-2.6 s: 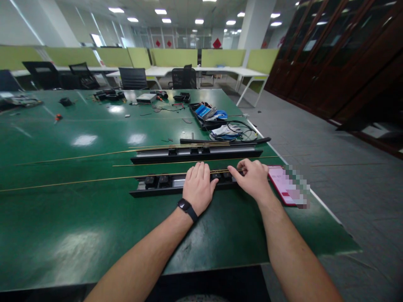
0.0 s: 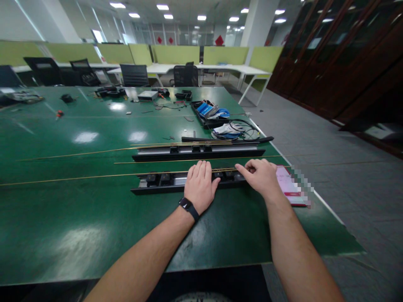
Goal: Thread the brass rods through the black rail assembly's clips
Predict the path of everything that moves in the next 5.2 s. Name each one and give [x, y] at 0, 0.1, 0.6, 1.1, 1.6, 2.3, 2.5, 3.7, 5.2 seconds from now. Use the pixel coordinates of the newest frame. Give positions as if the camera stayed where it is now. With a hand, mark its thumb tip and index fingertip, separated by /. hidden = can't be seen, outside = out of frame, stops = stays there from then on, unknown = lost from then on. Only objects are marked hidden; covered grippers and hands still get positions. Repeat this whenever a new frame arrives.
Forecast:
thin brass rod: [233, 169] [233, 169] [233, 168] [235, 169] [238, 169] [245, 168] [246, 168] stops

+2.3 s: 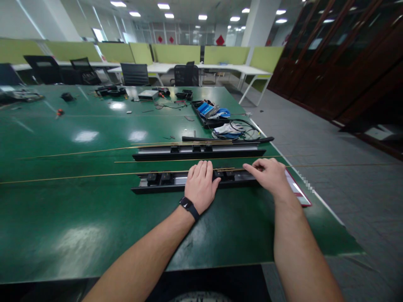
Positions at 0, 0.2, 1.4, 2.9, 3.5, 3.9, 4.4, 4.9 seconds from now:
long thin brass rod: [126, 174] [126, 174] [124, 174] [124, 174] [113, 175] [110, 175] [117, 174] [118, 175]
thin brass rod: [246, 168] [247, 168] [247, 168] [248, 168] [271, 151] [224, 153] [198, 156] [192, 158]
right hand: [243, 163]/[252, 171] [244, 162]/[253, 171] [244, 163]/[253, 171] [234, 167]/[248, 176] [245, 147]/[256, 155] [178, 149]/[190, 156] [139, 155]/[151, 160] [122, 161]/[129, 162]

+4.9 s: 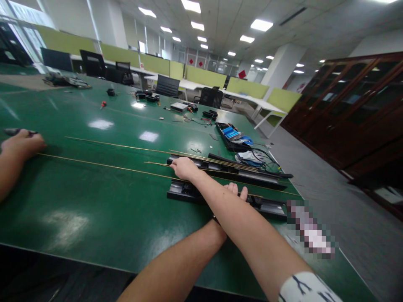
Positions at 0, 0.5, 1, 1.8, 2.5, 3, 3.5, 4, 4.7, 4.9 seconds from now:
long thin brass rod: [161, 176] [160, 175] [160, 175] [159, 176] [162, 176] [166, 176] [181, 180] stops
thin brass rod: [217, 176] [219, 176] [218, 176] [217, 177] [224, 179] [228, 180] stops
right hand: [170, 166]/[172, 168] [171, 165]/[172, 167] [168, 164]/[169, 167] [170, 169]/[165, 169] [180, 164]/[180, 165] [270, 181]/[266, 182] [267, 192]/[265, 196] stops

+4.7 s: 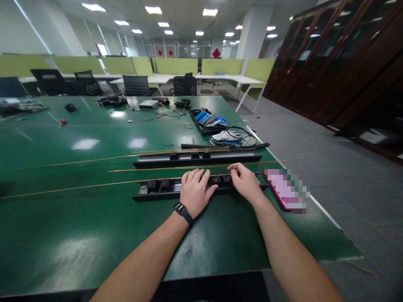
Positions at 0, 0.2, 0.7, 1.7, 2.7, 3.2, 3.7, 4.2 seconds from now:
right hand: [232, 170]/[228, 169] [228, 170]/[226, 170] [230, 170]/[226, 170] [232, 169]/[230, 170] [233, 169]/[232, 171] [232, 169]/[235, 176] [229, 169]/[233, 178] [229, 169]/[234, 180]

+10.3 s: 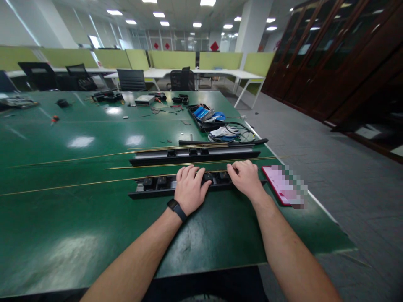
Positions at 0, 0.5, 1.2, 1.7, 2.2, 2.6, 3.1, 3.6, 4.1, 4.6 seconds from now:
right hand: [228, 166]/[234, 175] [229, 165]/[235, 174] [230, 164]/[236, 174] [233, 165]/[237, 174] [231, 164]/[235, 174] [234, 164]/[236, 174] [227, 165]/[233, 173] [231, 164]/[235, 174] [235, 162]/[239, 174] [230, 164]/[236, 174]

